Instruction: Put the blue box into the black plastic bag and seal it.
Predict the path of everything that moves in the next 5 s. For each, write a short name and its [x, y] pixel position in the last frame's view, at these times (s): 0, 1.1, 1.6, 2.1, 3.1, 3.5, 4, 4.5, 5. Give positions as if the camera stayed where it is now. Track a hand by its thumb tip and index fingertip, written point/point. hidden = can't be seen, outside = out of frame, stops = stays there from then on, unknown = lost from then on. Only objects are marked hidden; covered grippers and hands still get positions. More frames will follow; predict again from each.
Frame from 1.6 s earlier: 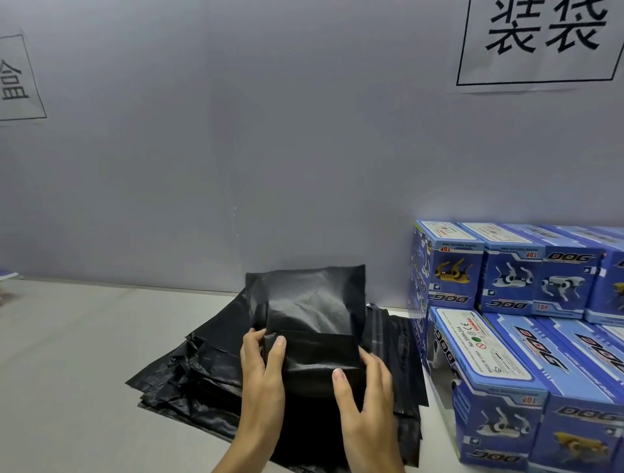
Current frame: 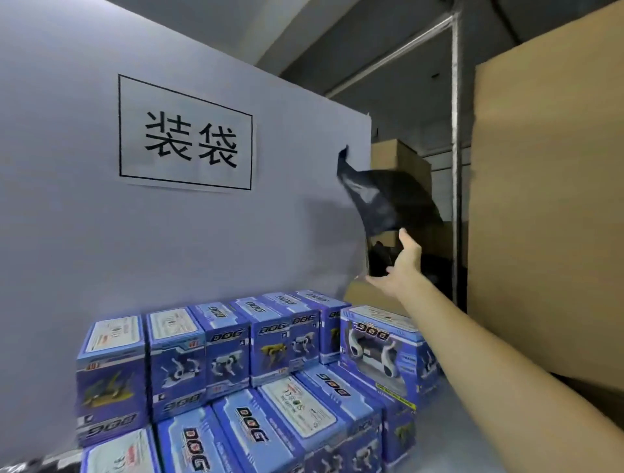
blue toy dog box: [387, 351] hidden hidden hidden outside outside outside outside outside

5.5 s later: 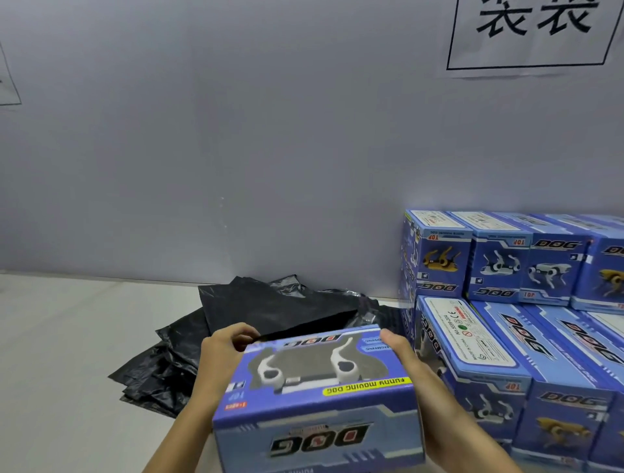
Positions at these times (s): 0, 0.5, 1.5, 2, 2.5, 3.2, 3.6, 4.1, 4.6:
blue toy dog box: [317, 402] [324, 372] [333, 361] [331, 357] [316, 360] [322, 360] [317, 352] [312, 348] [339, 355]
black plastic mailer bag: [268, 312] [264, 304] [250, 292] [258, 301] [246, 297] [263, 291] [256, 298] [249, 298] [286, 294]
left hand: [259, 349]/[259, 348] [261, 329]/[262, 335] [278, 323]/[288, 316] [234, 307]/[239, 340] [252, 300]/[274, 316] [259, 298]/[283, 311] [273, 307]/[288, 320] [258, 298]/[285, 315] [301, 323]/[318, 332]
right hand: [376, 329]/[353, 349] [394, 322]/[374, 347] [371, 340]/[379, 353] [370, 342]/[378, 354] [360, 343]/[365, 355] [362, 344]/[368, 352] [348, 341]/[362, 350] [341, 338]/[351, 345] [358, 334]/[366, 339]

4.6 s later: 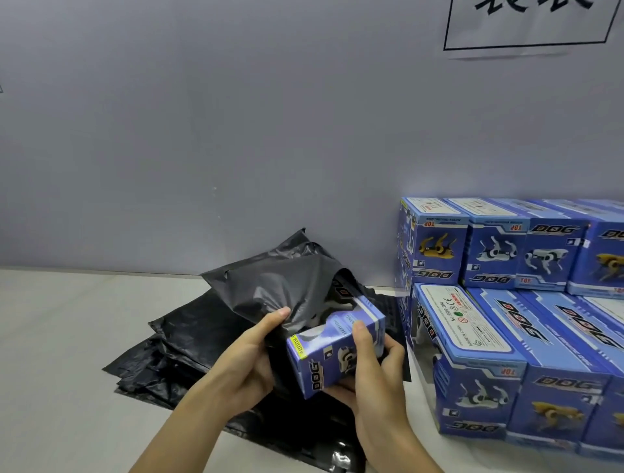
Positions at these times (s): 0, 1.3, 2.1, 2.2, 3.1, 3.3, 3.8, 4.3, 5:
black plastic mailer bag: [278, 283] [325, 309] [293, 327] [295, 325] [298, 315] [301, 314] [304, 316] [306, 321] [308, 336]
left hand: [294, 312]/[312, 321] [328, 345]/[329, 346] [249, 303]/[252, 285] [256, 320]/[265, 320] [200, 365]/[258, 351] [212, 374]/[266, 353] [241, 317]/[254, 319] [247, 299]/[252, 313] [257, 325]/[241, 344]
right hand: [352, 322]/[361, 327] [350, 337]/[339, 327] [368, 338]/[349, 341] [360, 360]/[333, 367] [377, 332]/[368, 334] [382, 325]/[376, 327] [387, 322]/[382, 323] [385, 325]/[377, 326] [369, 352]/[363, 361]

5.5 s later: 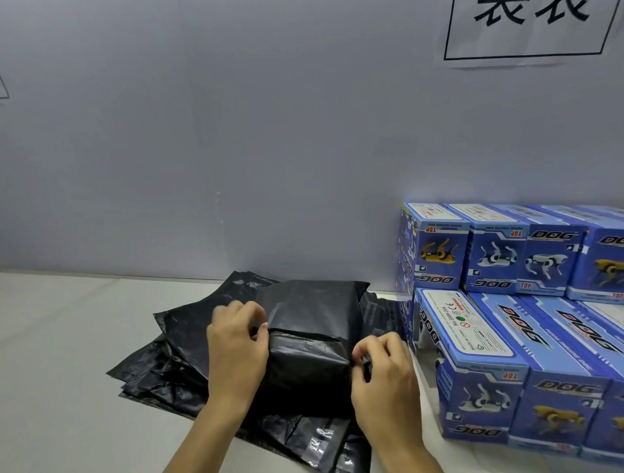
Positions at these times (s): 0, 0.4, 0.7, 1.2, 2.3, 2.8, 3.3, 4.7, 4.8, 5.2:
black plastic mailer bag: [310, 339] [311, 339] [310, 328] [314, 304] hidden hidden hidden hidden hidden hidden
left hand: [265, 325]/[268, 324] [280, 318]/[274, 320] [274, 322]/[286, 343] [274, 304]/[283, 312] unknown
right hand: [354, 368]/[350, 362] [339, 353]/[343, 364] [334, 349]/[351, 327] [332, 349]/[350, 315] unknown

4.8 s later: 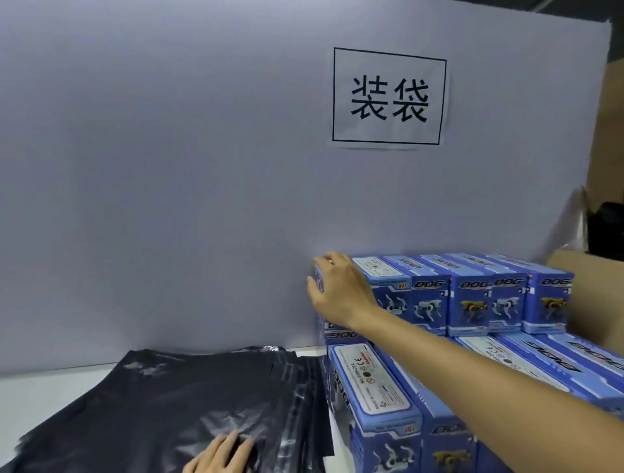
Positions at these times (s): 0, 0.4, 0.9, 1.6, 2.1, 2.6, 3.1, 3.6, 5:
blue toy dog box: [333, 293] [334, 299] [306, 292] [228, 382] [213, 408] [250, 389] [253, 384] [255, 405] [251, 418]
black plastic mailer bag: [180, 412] [180, 412] [180, 412] [180, 412] [180, 412] [180, 412] [144, 446] [135, 413] [141, 396]

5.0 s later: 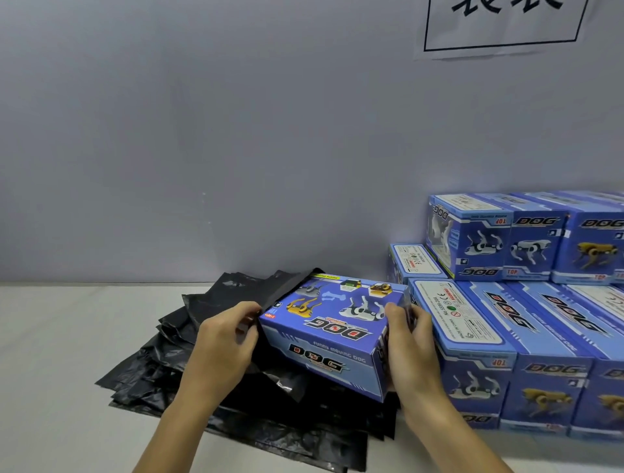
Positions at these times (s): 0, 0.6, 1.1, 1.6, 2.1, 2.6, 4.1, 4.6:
blue toy dog box: [333, 330] [339, 331] [331, 336] [333, 332] [332, 331] [327, 339] hidden [312, 334]
black plastic mailer bag: [239, 304] [247, 301] [224, 306] [258, 281] [253, 281] [262, 287] [316, 303] [298, 296]
left hand: [251, 326]/[264, 309] [277, 328]/[292, 304] [284, 314]/[292, 287] [267, 309]/[245, 302] [269, 301]/[284, 309] [283, 314]/[293, 323] [309, 325]/[324, 330] [274, 305]/[290, 310]
right hand: [386, 300]/[391, 302] [372, 309]/[388, 302] [360, 318]/[371, 307] [362, 322]/[377, 310] [353, 324]/[374, 315] [345, 328]/[362, 317] [354, 336]/[358, 334] [333, 340]/[331, 344]

